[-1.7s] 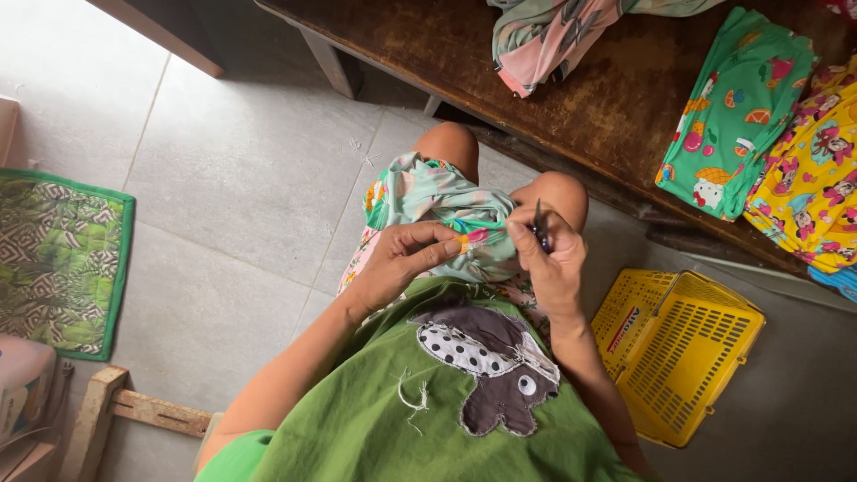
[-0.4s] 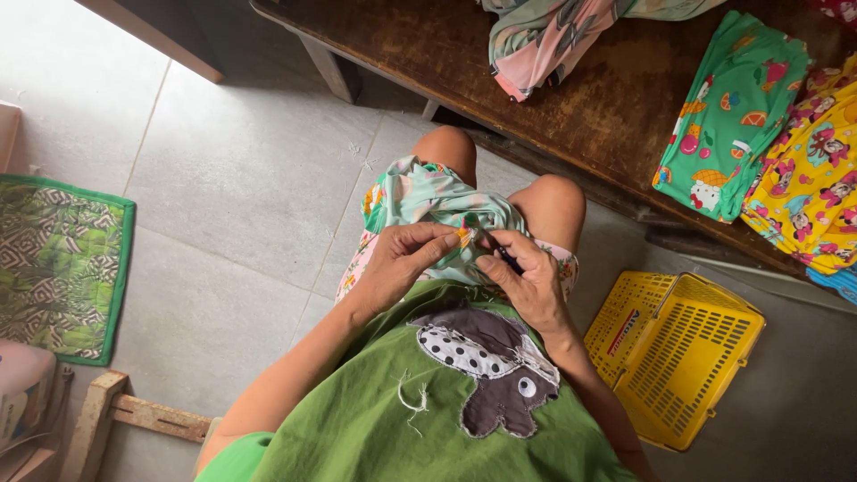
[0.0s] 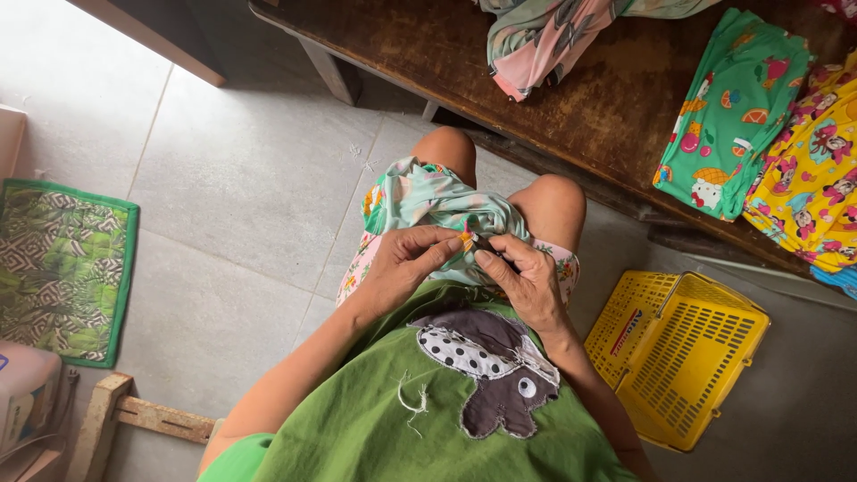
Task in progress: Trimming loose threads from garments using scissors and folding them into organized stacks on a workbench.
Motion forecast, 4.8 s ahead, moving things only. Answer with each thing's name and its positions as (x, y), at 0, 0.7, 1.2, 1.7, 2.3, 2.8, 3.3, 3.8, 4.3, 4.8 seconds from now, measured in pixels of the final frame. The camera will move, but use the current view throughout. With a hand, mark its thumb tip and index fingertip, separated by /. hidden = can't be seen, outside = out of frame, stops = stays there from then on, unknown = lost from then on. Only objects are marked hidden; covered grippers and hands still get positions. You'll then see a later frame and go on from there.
green Hello Kitty print pants: (439, 214) (440, 214) (452, 227) (453, 232) (456, 237) (76, 70) (339, 207) (485, 233) (532, 160) (548, 196)
blue thread snips: (485, 245) (530, 242) (564, 240) (627, 153) (618, 134) stops
left hand: (460, 241)/(469, 236) (460, 242)/(470, 236) (464, 279)/(476, 273) (392, 211)/(390, 199) (413, 194)/(405, 184) (122, 211)/(93, 167) (346, 145)/(343, 134) (591, 408)/(600, 399) (515, 274)/(511, 276) (449, 245)/(474, 250)
right hand: (471, 257)/(481, 245) (491, 244)/(485, 257) (572, 212)/(565, 220) (620, 149)/(636, 133) (552, 190)/(558, 176) (492, 210)/(489, 200) (441, 224)/(428, 209) (364, 231)/(338, 207) (401, 187)/(381, 148) (438, 232)/(418, 182)

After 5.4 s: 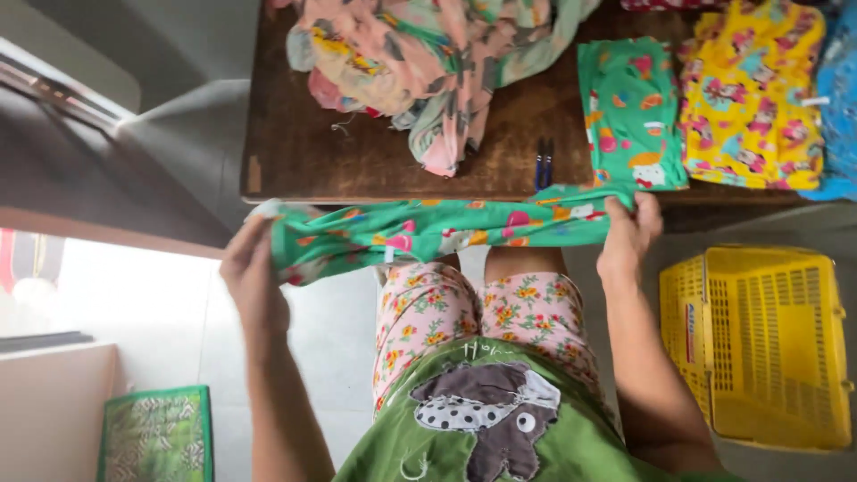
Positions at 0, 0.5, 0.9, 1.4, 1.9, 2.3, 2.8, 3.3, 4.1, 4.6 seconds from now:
green Hello Kitty print pants: (442, 228) (472, 235) (473, 219) (482, 257) (516, 320) (515, 308) (577, 275) (505, 234) (535, 216) (516, 210)
left hand: (275, 240)/(270, 222) (534, 332)/(551, 318) (522, 316)/(528, 300) (449, 232)/(438, 241) (394, 133)/(381, 174) (549, 262)/(527, 261) (465, 229)/(447, 192) (435, 135)/(406, 112) (438, 92)/(403, 16) (458, 135)/(403, 122)
right hand: (598, 202)/(614, 191) (471, 235)/(467, 227) (475, 220)/(475, 216) (485, 228)/(485, 226) (768, 389)/(717, 355) (613, 308)/(558, 234) unknown

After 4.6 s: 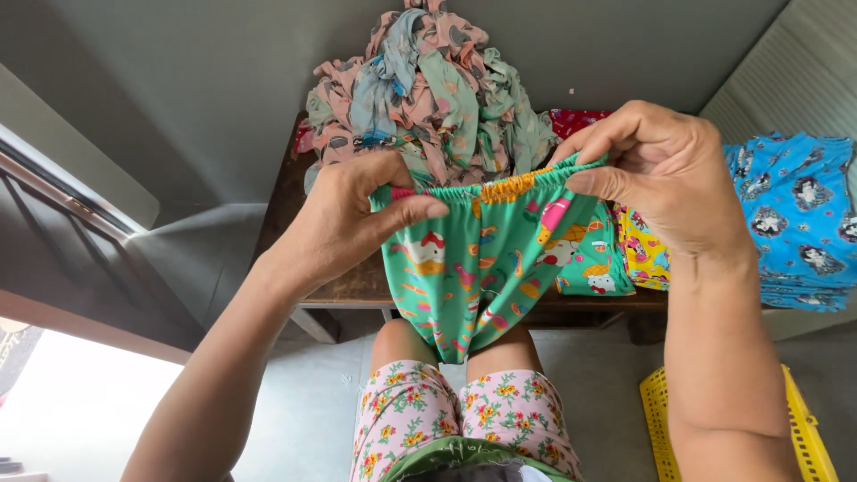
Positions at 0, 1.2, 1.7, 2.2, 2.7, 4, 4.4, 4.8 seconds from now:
green Hello Kitty print pants: (475, 254) (543, 296) (487, 267) (441, 238) (410, 229) (464, 376) (453, 373) (451, 373)
left hand: (440, 209)/(408, 204) (512, 305)/(531, 284) (475, 229)/(486, 217) (453, 195)/(449, 165) (333, 217)/(334, 164) (392, 361)/(386, 356) (370, 350)/(370, 363) (364, 348)/(364, 359)
right hand: (567, 183)/(586, 162) (592, 216)/(624, 186) (545, 252)/(537, 269) (475, 334)/(478, 337) (572, 272)/(581, 235) (516, 330)/(515, 324) (495, 314)/(492, 311) (492, 317)/(490, 308)

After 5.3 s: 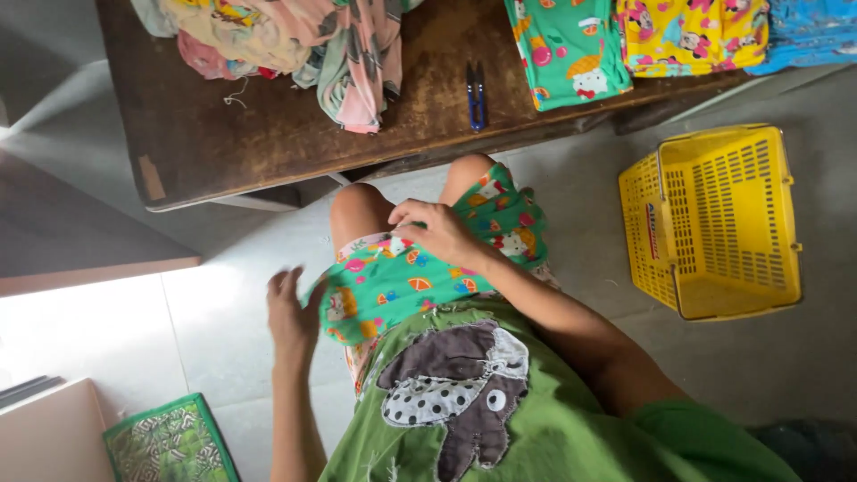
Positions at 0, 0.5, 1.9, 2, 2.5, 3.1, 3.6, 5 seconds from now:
green Hello Kitty print pants: (428, 268) (455, 253) (474, 232) (474, 230) (470, 245) (470, 245) (476, 243) (443, 282)
left hand: (323, 280)/(307, 267) (425, 234)/(421, 241) (405, 296)/(405, 289) (405, 297)/(405, 289) (374, 297)/(369, 282) (380, 300)/(375, 285) (378, 297)/(374, 285) (254, 286)/(268, 295)
right hand: (399, 230)/(393, 218) (512, 175)/(512, 166) (520, 156)/(516, 148) (507, 153)/(506, 149) (571, 190)/(579, 184) (565, 207)/(567, 205) (565, 200)/(564, 192) (672, 196)/(678, 199)

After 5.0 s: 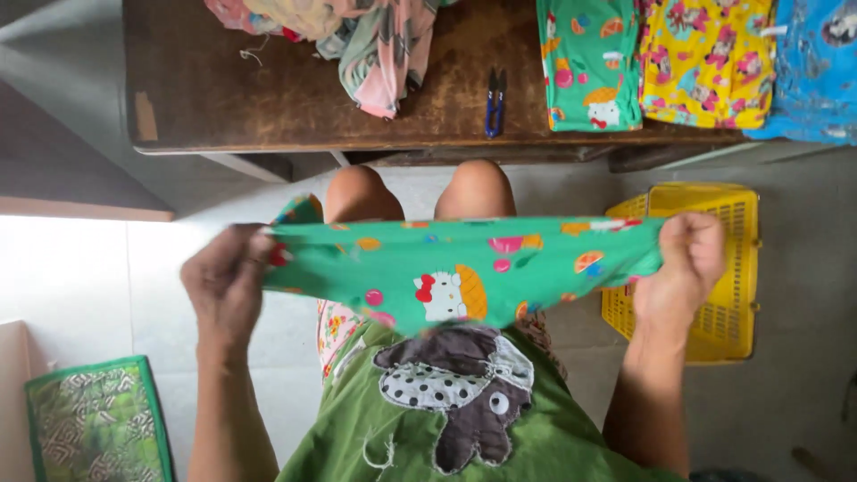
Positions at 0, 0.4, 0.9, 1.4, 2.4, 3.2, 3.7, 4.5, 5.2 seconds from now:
green Hello Kitty print pants: (449, 268) (452, 243) (452, 236) (420, 232) (517, 179) (625, 169) outside (633, 1) outside
left hand: (256, 237)/(267, 250) (278, 235)/(284, 236) (359, 181)/(357, 175) (414, 242)/(407, 251) (446, 153)/(436, 138) (579, 127)/(593, 88) outside (585, 100)/(587, 95) (591, 102)/(595, 80)
right hand: (678, 224)/(683, 227) (677, 236)/(674, 247) (608, 206)/(606, 210) (483, 176)/(480, 169) (631, 76)/(634, 79) (731, 163)/(749, 143) outside (686, 73)/(693, 65) (623, 106)/(670, 86)

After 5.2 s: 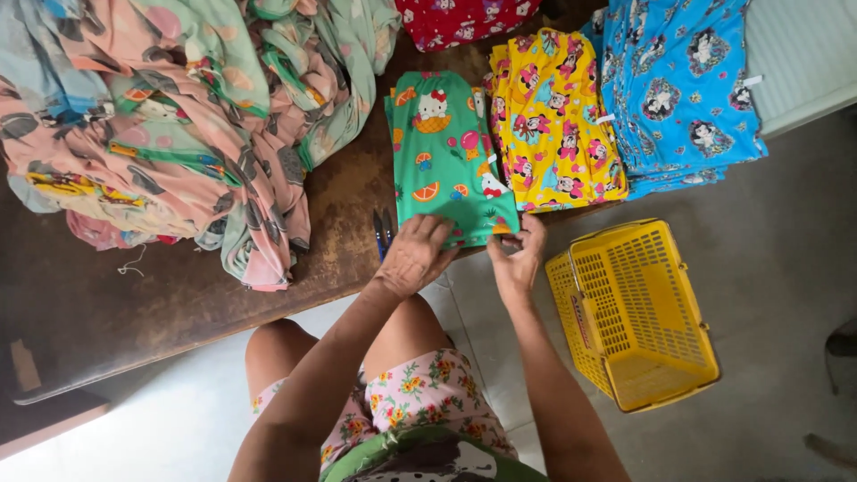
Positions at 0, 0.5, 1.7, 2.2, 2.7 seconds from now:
green Hello Kitty print pants: (449, 161) (443, 155) (433, 153) (414, 148) (420, 160)
left hand: (455, 252)/(450, 233) (469, 205)/(469, 197) (474, 242)/(476, 206) (425, 235)/(429, 215) (417, 247)/(422, 236)
right hand: (489, 241)/(521, 218) (510, 221)/(529, 213) (463, 149)/(474, 122) (463, 193)/(465, 176) (499, 217)/(493, 213)

